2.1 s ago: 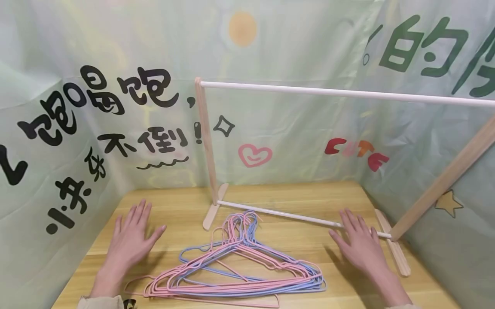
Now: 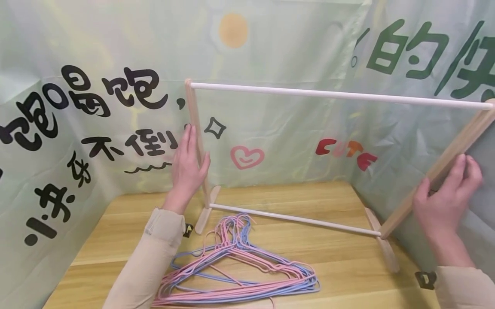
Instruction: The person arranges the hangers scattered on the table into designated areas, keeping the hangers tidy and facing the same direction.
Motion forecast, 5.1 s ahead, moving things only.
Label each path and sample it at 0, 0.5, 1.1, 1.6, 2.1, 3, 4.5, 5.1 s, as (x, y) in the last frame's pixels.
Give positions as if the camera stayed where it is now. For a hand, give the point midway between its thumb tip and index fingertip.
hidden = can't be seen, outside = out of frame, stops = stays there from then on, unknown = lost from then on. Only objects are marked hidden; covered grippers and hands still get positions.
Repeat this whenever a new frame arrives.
wooden rack with white rails: (317, 157) (315, 157) (300, 154) (280, 149) (257, 147) (237, 146) stops
left hand: (203, 139) (200, 131) (186, 131) (169, 133) (147, 135) (127, 135) (130, 145) (145, 172)
right hand: (452, 169) (453, 165) (427, 155) (397, 145) (368, 137) (345, 132) (350, 118) (356, 98)

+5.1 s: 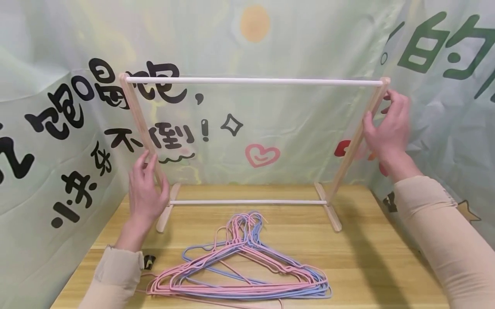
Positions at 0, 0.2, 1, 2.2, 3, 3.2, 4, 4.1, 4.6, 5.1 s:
pink wire hanger: (247, 270) (247, 270) (247, 270) (249, 269) (250, 263) (246, 252) (223, 205) (216, 197) (180, 163) (168, 138)
left hand: (162, 166) (168, 179) (212, 234) (231, 270) (224, 265) (221, 260) (197, 220) (192, 213) (162, 181) (149, 157)

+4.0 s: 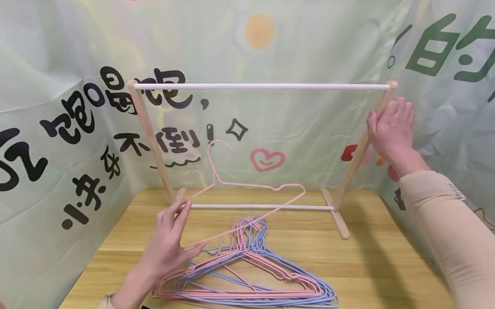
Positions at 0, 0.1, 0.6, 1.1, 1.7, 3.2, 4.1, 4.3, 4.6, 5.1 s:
pink wire hanger: (226, 209) (219, 201) (184, 167) (172, 143) (168, 140) (160, 144) stops
left hand: (201, 224) (196, 217) (166, 185) (155, 161) (148, 158) (146, 165) (196, 239) (208, 261) (213, 283) (213, 283)

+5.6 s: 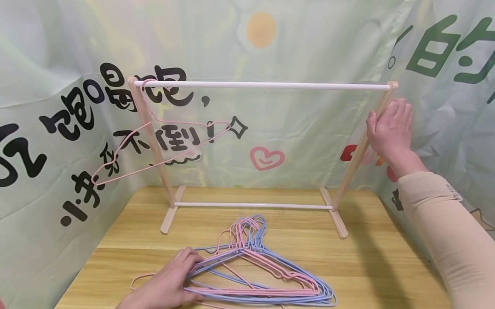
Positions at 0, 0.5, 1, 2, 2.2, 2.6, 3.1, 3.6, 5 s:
pink wire hanger: (243, 272) (245, 271) (248, 268) (222, 232) (216, 229) (204, 220) (171, 206) (163, 182) (165, 142)
blue wire hanger: hidden (256, 274) (256, 274) (262, 260) (264, 257) (268, 253) (271, 250) stops
left hand: (209, 281) (211, 280) (213, 275) (190, 243) (183, 240) (168, 233) (139, 221) (124, 206) (131, 162)

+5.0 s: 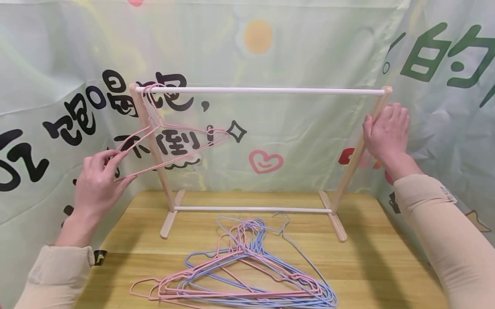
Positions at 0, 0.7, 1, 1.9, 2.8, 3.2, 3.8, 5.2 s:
pink wire hanger: (244, 275) (244, 275) (244, 275) (244, 275) (246, 273) (245, 273) (245, 273) (222, 254)
left hand: (132, 165) (135, 164) (134, 165) (185, 218) (220, 278) (219, 280) (218, 278) (202, 261)

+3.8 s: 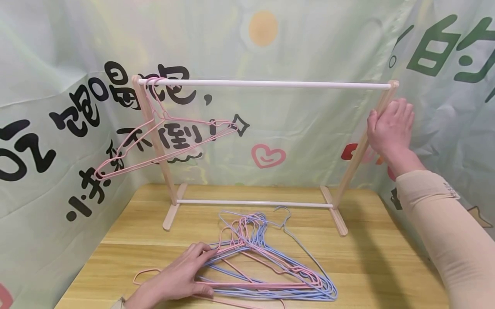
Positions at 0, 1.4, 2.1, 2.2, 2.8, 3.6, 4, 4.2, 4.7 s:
pink wire hanger: (247, 267) (224, 248) (213, 237) (209, 234) (187, 223) (170, 215) (170, 216) (171, 218) (173, 213)
left hand: (220, 271) (205, 254) (192, 245) (187, 243) (170, 235) (151, 229) (150, 228) (150, 229) (152, 223)

